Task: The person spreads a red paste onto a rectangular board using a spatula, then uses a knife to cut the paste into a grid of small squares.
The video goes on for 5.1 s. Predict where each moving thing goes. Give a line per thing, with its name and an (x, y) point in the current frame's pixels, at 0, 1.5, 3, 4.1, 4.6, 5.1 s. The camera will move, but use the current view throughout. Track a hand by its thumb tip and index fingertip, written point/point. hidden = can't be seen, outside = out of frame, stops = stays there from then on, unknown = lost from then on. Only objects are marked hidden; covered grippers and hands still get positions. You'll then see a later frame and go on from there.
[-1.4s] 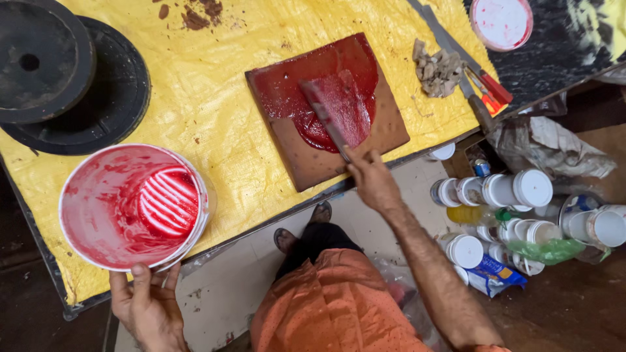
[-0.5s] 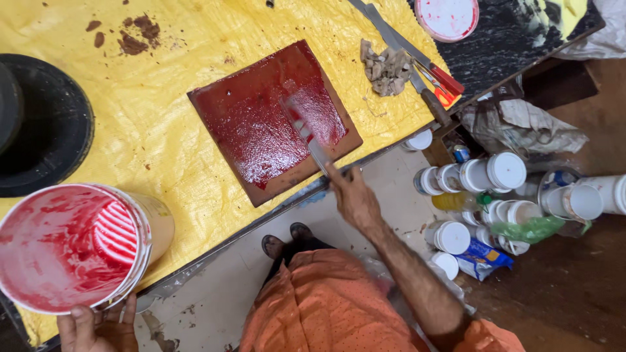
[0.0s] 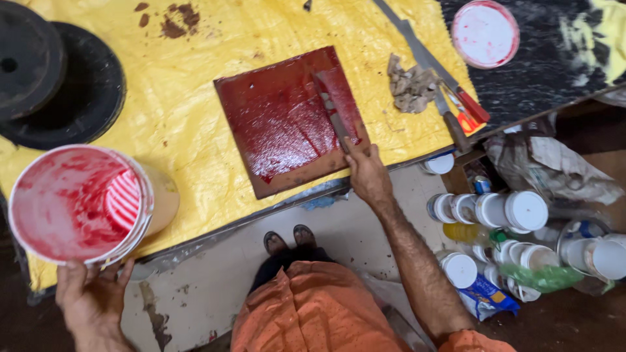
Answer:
long metal spatula with blue handle: (337, 125) (365, 161) (352, 148) (191, 180) (181, 216) (119, 207)
left hand: (72, 260)/(72, 240) (81, 250)/(83, 237) (88, 246)/(85, 233) (99, 242)/(82, 231) (101, 232)/(77, 220) (90, 242)/(69, 227)
right hand: (348, 157)/(347, 137) (363, 198)/(368, 181) (361, 183)/(361, 164) (220, 200)/(209, 191) (237, 250)/(205, 232) (155, 219)/(163, 235)

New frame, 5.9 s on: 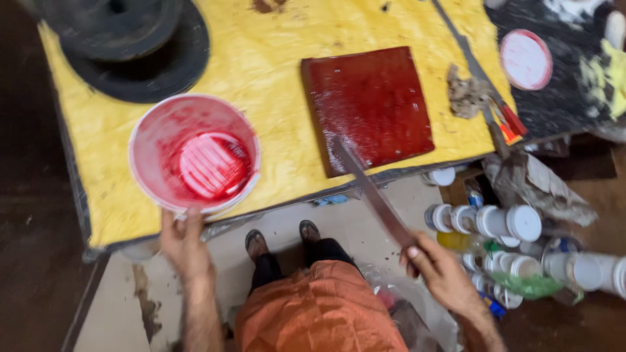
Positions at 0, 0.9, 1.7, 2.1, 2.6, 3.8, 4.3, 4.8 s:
long metal spatula with blue handle: (379, 203) (402, 174) (418, 109) (349, 115) (415, 105) (365, 117) (380, 114) (384, 82)
left hand: (195, 208)/(171, 191) (190, 212)/(169, 193) (188, 218)/(176, 200) (188, 218)/(175, 201) (188, 216)/(177, 198) (190, 212)/(177, 195) (185, 212)/(173, 196) (179, 215)/(165, 198)
right hand: (410, 252)/(406, 239) (417, 213)/(417, 194) (425, 142)/(425, 128) (361, 151)/(358, 134) (417, 143)/(420, 128) (379, 150)/(370, 130) (404, 144)/(409, 135) (405, 80)/(384, 72)

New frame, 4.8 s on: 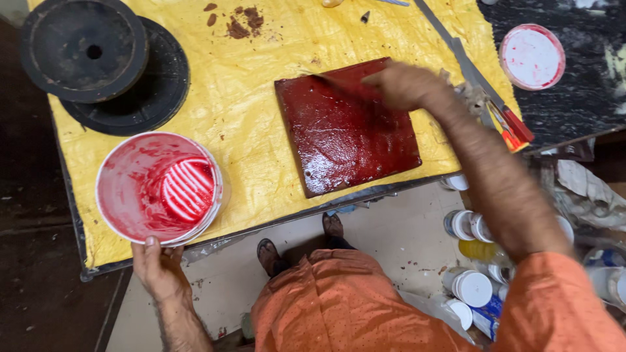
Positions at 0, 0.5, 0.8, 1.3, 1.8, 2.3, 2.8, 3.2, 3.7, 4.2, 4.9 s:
long metal spatula with blue handle: (357, 93) (379, 137) (426, 100) (345, 133) (341, 118) (394, 138) (331, 144) (333, 172) (380, 157) (315, 186) (175, 157)
left hand: (152, 238)/(143, 220) (154, 238)/(145, 219) (153, 240)/(142, 220) (155, 237)/(143, 219) (155, 237)/(144, 217) (159, 240)/(151, 221) (154, 244)/(142, 225) (155, 243)/(144, 221) (151, 246)/(143, 225) (148, 241)/(138, 219) (172, 236)/(156, 216)
right hand: (378, 90)/(358, 83) (395, 167)/(386, 146) (433, 135)/(434, 117) (375, 162)/(368, 149) (356, 152)/(352, 134) (403, 177)/(404, 159) (349, 179)/(345, 162) (360, 212)/(354, 191) (394, 199)/(393, 181) (340, 220)/(330, 198) (227, 203)/(215, 175)

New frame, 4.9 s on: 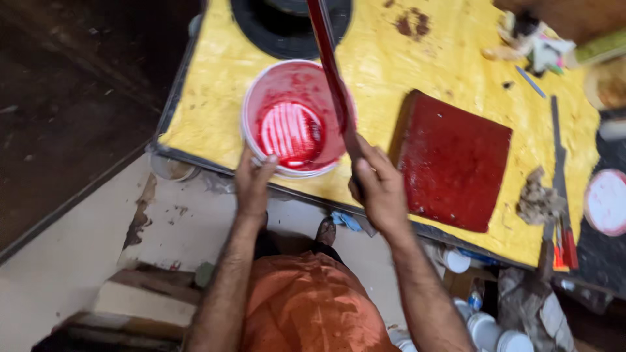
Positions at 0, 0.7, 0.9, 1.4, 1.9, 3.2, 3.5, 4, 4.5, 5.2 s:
long metal spatula with blue handle: (338, 96) (378, 241) (485, 193) (461, 213) (527, 242) (452, 255) (372, 201) (394, 227) (416, 227) (372, 211)
left hand: (273, 161)/(261, 135) (261, 159)/(209, 144) (308, 179)/(262, 157) (375, 205)/(340, 189) (371, 260)/(340, 251) (348, 230)/(335, 199) (295, 230)/(278, 197) (282, 208)/(258, 172) (269, 177)/(231, 140) (273, 168)/(232, 121)
right hand: (358, 163)/(358, 132) (434, 304)/(402, 260) (520, 260)/(511, 228) (507, 223)/(475, 214) (571, 254)/(544, 242) (448, 289)/(458, 276) (374, 242)/(379, 223) (393, 271)/(399, 251) (409, 270)/(418, 251) (382, 259)/(388, 238)

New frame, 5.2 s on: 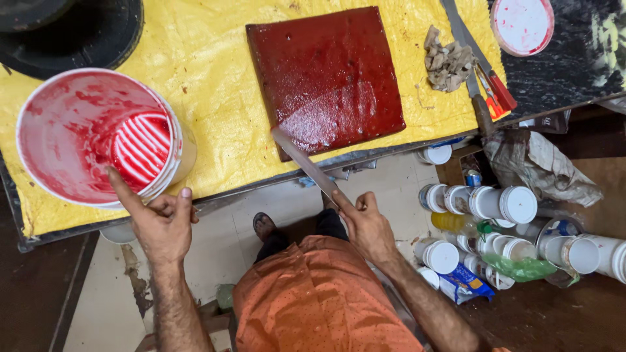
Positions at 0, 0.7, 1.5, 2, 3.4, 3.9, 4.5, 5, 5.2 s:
long metal spatula with blue handle: (316, 174) (331, 186) (295, 89) (381, 85) (307, 183) (125, 142) (216, 169) (255, 153) (338, 159)
left hand: (185, 192)/(106, 172) (187, 192)/(105, 172) (204, 193)/(125, 171) (208, 194)/(128, 176) (169, 211)/(75, 200) (198, 199)/(110, 181) (194, 194)/(103, 181) (182, 193)/(89, 193) (198, 177)/(116, 185)
right hand: (349, 212)/(343, 190) (366, 215)/(352, 199) (319, 130)/(308, 109) (386, 124)/(387, 108) (344, 208)/(333, 190) (206, 180)/(166, 158) (288, 194)/(262, 173) (293, 159)/(306, 172) (371, 169)/(371, 184)

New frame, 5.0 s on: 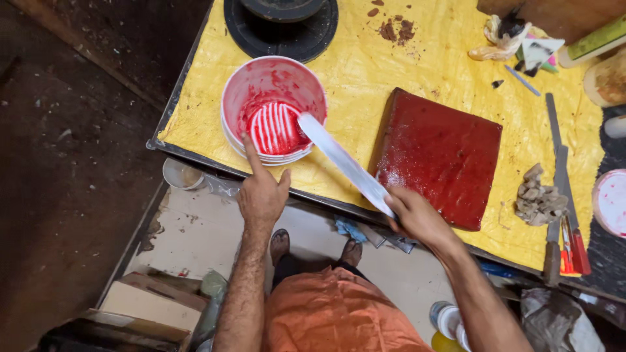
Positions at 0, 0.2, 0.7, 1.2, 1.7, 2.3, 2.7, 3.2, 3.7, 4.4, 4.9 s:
long metal spatula with blue handle: (357, 176) (413, 219) (524, 252) (469, 132) (446, 146) (571, 150) (505, 179) (505, 229) (523, 157) (463, 191) (520, 246)
left hand: (286, 173)/(237, 137) (305, 168)/(256, 141) (353, 118)/(301, 91) (328, 166)/(295, 137) (331, 158)/(297, 127) (326, 156)/(293, 123) (317, 165)/(292, 133) (309, 165)/(291, 136) (322, 206)/(281, 176) (334, 264)/(300, 246) (355, 234)/(335, 204)
right hand: (384, 197)/(387, 213) (439, 243)/(431, 255) (535, 278)/(518, 271) (487, 147)/(464, 135) (470, 166)/(443, 149) (582, 188)/(575, 165) (492, 209)/(502, 192) (487, 273)/(504, 253) (524, 197)/(526, 174) (495, 194)/(467, 189) (562, 271)/(546, 252)

